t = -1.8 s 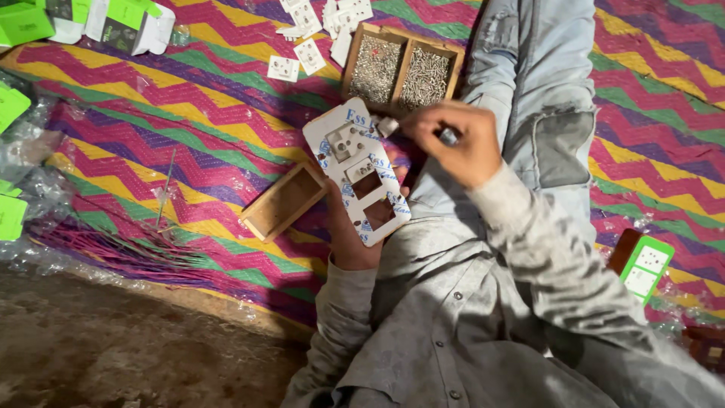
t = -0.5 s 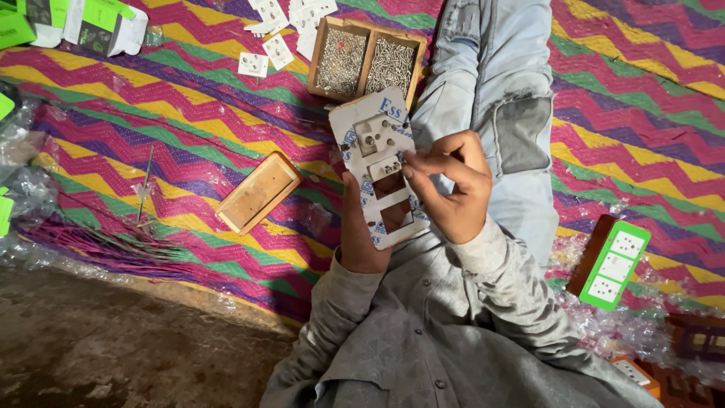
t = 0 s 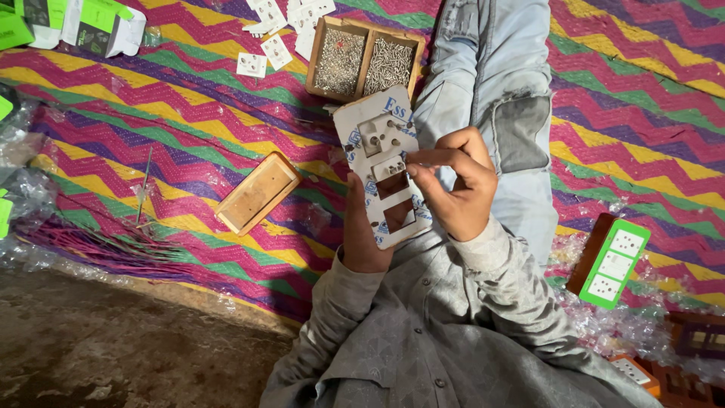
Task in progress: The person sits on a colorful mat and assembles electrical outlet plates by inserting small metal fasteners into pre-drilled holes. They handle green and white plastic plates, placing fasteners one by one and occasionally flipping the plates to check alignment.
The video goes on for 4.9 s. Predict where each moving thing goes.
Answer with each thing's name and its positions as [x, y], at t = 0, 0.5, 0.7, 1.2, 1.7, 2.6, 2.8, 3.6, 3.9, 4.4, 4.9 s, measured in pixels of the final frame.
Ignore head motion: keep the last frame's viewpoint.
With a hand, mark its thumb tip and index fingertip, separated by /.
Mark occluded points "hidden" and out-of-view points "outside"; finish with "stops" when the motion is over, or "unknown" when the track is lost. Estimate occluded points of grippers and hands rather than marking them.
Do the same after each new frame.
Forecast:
white outlet plate with socket and cutouts: [383, 168] [385, 168] [385, 168] [384, 169] [380, 168] [380, 168] [380, 167] [379, 165] [397, 173] stops
left hand: [348, 177]/[394, 154] [350, 175]/[399, 156] [350, 176]/[400, 157] [349, 176]/[398, 155] [341, 175]/[394, 147] [341, 176]/[394, 149] [342, 177]/[396, 152] [342, 178]/[394, 151] [358, 179]/[406, 161] stops
right hand: [408, 168]/[415, 155] [411, 168]/[419, 154] [411, 168]/[418, 154] [412, 168]/[416, 155] [407, 183]/[415, 161] [408, 187]/[414, 161] [405, 186]/[411, 174] [407, 186]/[419, 169] [413, 180]/[423, 166] [414, 180]/[428, 163] [410, 181]/[428, 170]

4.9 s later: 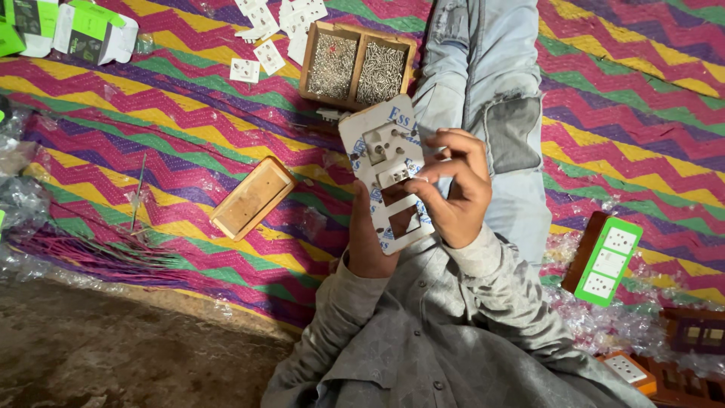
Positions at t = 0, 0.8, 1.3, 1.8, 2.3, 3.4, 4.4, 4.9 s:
white outlet plate with socket and cutouts: [389, 175] [410, 152] [365, 190] [311, 193] [242, 195] [275, 179] [366, 165] [372, 168]
white rectangular switch module: [327, 113] [327, 113] [327, 113] [327, 113] hidden [378, 130] [410, 167] [394, 163]
left hand: [355, 182]/[397, 165] [352, 191]/[354, 143] [374, 191]/[364, 181] [300, 181]/[285, 173] [225, 191]/[227, 184] [274, 191]/[257, 178] [362, 195]/[357, 170] [370, 200]/[371, 183]
right hand: [404, 183]/[422, 172] [441, 156]/[421, 140] [390, 188]/[378, 166] [331, 121]/[332, 113] [308, 126]/[306, 111] [396, 120]/[390, 116] [434, 178]/[418, 173] [414, 186]/[399, 186]

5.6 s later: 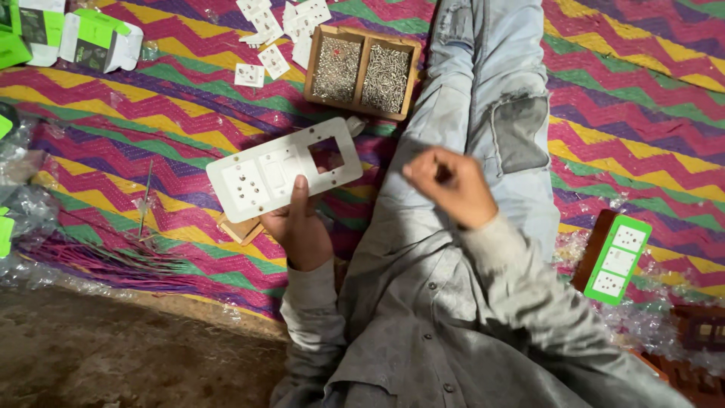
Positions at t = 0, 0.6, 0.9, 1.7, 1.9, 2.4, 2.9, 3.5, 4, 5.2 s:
white outlet plate with socket and cutouts: [284, 170] [335, 178] [331, 181] [341, 180] [342, 181] [357, 187] [366, 187] [371, 189] [354, 174] [401, 186]
white rectangular switch module: [294, 168] [350, 176] [346, 178] [357, 176] [359, 177] [377, 179] [378, 180] [382, 184] [369, 172] hidden
small metal screw: hidden hidden hidden [385, 72] [384, 95] [382, 169] [387, 173] hidden hidden hidden
left hand: [303, 183]/[291, 167] [352, 196]/[330, 173] [347, 197]/[332, 176] [359, 196]/[346, 180] [359, 198]/[341, 179] [378, 200]/[366, 180] [384, 200]/[373, 181] [389, 201]/[375, 180] [370, 195]/[360, 177] [402, 215]/[378, 172]
right hand: [410, 170]/[415, 173] [377, 93]/[376, 91] [371, 86]/[375, 85] [382, 60]/[385, 58] [401, 93]/[396, 95] [389, 171]/[387, 162] [391, 174]/[396, 166] [394, 174]/[417, 154] [417, 144]/[414, 148] [428, 125]/[425, 151]

